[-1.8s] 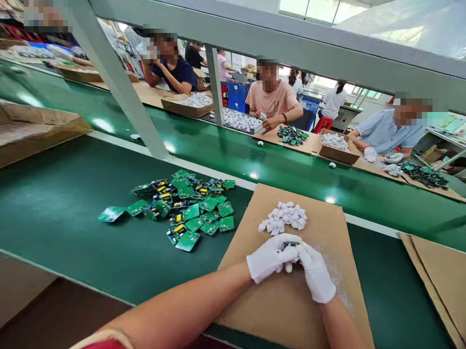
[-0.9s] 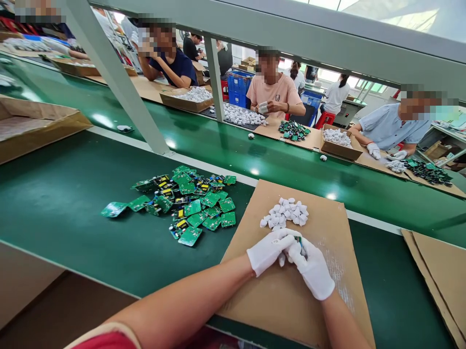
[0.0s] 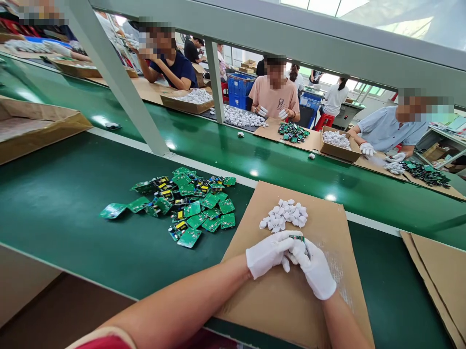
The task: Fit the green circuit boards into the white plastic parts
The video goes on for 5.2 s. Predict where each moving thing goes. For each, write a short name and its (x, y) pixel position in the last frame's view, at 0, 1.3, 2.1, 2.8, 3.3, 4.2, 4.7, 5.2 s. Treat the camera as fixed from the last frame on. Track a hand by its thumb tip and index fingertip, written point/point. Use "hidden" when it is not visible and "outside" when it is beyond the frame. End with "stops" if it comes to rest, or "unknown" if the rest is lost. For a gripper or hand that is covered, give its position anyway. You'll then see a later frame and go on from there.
green circuit board: (298, 239) (297, 247) (227, 187) (186, 152) stops
white plastic part: (296, 247) (297, 256) (227, 188) (186, 149) stops
green circuit board: (229, 181) (229, 181) (229, 181) (237, 189) (264, 215) (264, 226) (268, 233) (270, 240)
right hand: (294, 245)/(291, 250) (304, 238)/(288, 237) (294, 246)/(282, 240) (289, 250)/(282, 240) (285, 253)/(278, 240) (293, 241)/(293, 237) (300, 265)/(301, 253) (292, 287)/(302, 254)

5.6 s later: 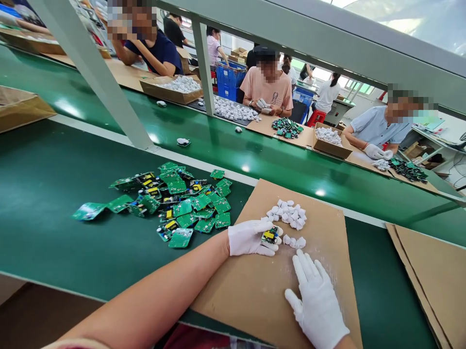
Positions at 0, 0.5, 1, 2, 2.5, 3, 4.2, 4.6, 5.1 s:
green circuit board: (270, 236) (274, 240) (274, 242) (275, 239) (282, 241) (277, 233) (271, 221) (268, 226) (272, 224)
white plastic part: hidden hidden hidden hidden hidden (316, 244) (283, 232) (279, 234) (279, 236)
left hand: (275, 225)/(283, 234) (276, 230)/(284, 239) (277, 232)/(285, 241) (282, 228)/(286, 235) (282, 230)/(288, 235) (278, 223)/(285, 228) (283, 231)/(287, 228) (287, 238)/(286, 243) (287, 233)/(286, 240)
right hand: (288, 290)/(291, 257) (288, 289)/(298, 256) (287, 298)/(290, 261) (335, 261)/(331, 252) (360, 254)/(357, 247) (327, 232)/(315, 230) (287, 236)/(287, 225) (281, 241)/(278, 237) (279, 241)/(289, 219)

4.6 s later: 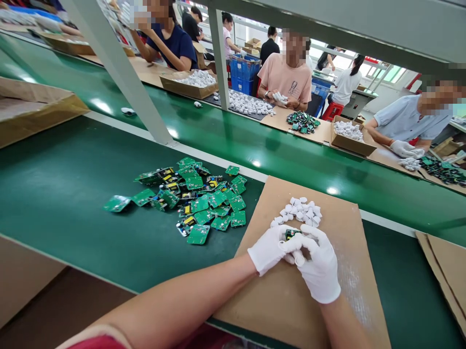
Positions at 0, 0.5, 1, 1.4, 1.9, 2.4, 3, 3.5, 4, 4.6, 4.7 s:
green circuit board: (292, 235) (298, 236) (302, 240) (300, 238) (301, 246) (302, 246) (318, 252) (320, 247) (314, 246) (329, 253) (336, 247)
white plastic part: (298, 239) (298, 245) (302, 249) (300, 246) (299, 256) (301, 256) (319, 261) (321, 260) (314, 254) (329, 262) (336, 257)
left hand: (309, 245)/(305, 250) (309, 241)/(307, 247) (307, 239)/(306, 248) (305, 237)/(302, 245) (313, 249)/(310, 252) (305, 239)/(307, 249) (303, 241)/(308, 242) (304, 239)/(309, 241) (308, 241)/(311, 240) (310, 246)/(310, 240) (305, 234)/(304, 231)
right hand: (300, 246)/(297, 242) (298, 246)/(308, 223) (297, 248)/(299, 226) (298, 244)/(299, 226) (303, 239)/(297, 228) (303, 238)/(296, 228) (307, 241)/(302, 225) (308, 238)/(300, 223) (300, 239)/(293, 227) (313, 239)/(302, 225) (329, 235)/(324, 221)

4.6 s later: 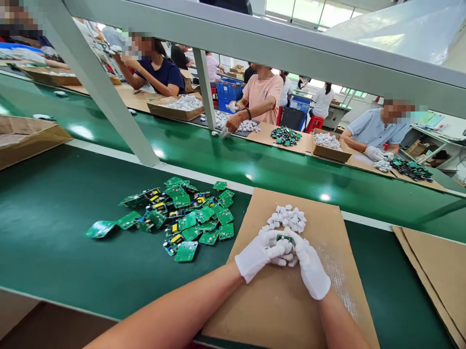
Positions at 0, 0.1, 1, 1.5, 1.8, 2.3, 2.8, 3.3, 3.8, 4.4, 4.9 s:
green circuit board: (284, 239) (286, 233) (255, 203) (239, 188) stops
white plastic part: (284, 246) (286, 240) (255, 202) (239, 184) stops
green circuit board: hidden hidden hidden hidden (228, 221) (285, 235) stops
left hand: (291, 247)/(293, 242) (286, 236)/(286, 235) (269, 176)/(264, 173) (227, 241)/(238, 226) (235, 228)/(241, 220) (289, 228)/(293, 228) (283, 230)/(288, 226) (280, 232)/(284, 229) (282, 230)/(287, 232) (289, 240)/(291, 233) (288, 236)/(291, 228)
right hand: (295, 241)/(286, 230) (310, 236)/(306, 224) (311, 239)/(306, 231) (314, 237)/(314, 224) (314, 237)/(316, 225) (317, 232)/(320, 221) (305, 235)/(300, 232) (298, 244)/(298, 239) (305, 236)/(299, 236) (302, 242)/(300, 236) (299, 243)/(299, 229)

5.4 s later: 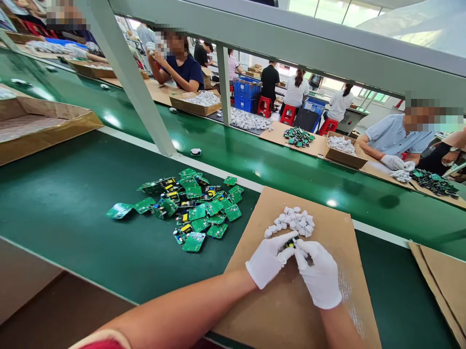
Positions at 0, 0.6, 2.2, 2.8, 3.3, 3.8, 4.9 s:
white plastic part: (299, 246) (295, 250) hidden (295, 251) (294, 251) (294, 255) hidden
left hand: (295, 249)/(300, 233) (302, 251)/(304, 239) (304, 252)/(301, 241) (301, 245)/(307, 245) (304, 248)/(304, 252) (302, 252)/(307, 249) (303, 254)/(305, 244)
right hand: (301, 249)/(296, 242) (299, 251)/(293, 241) (306, 244)/(295, 231) stops

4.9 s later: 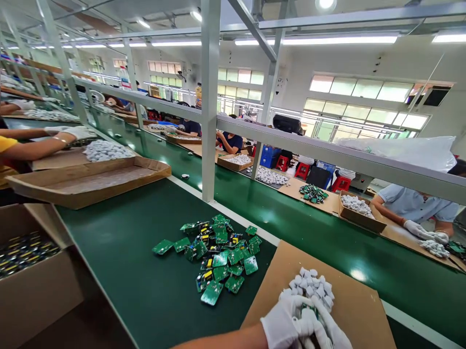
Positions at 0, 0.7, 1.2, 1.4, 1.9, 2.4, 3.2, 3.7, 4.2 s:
green circuit board: (307, 312) (321, 305) (323, 312) (324, 309) (324, 310) (324, 311) (287, 234) stops
white plastic part: hidden (313, 323) (312, 329) (312, 328) (310, 324) (302, 307) (278, 224) stops
green circuit board: hidden (259, 232) (259, 232) (259, 232) (259, 232) (259, 232) hidden hidden (308, 276)
left hand: (324, 325)/(325, 316) (325, 315)/(326, 323) (324, 320)/(327, 329) (319, 312)/(327, 322) (321, 317)/(325, 319) (321, 306)/(315, 316) (283, 220)/(278, 214) (260, 228)/(257, 227) (303, 268)/(309, 272)

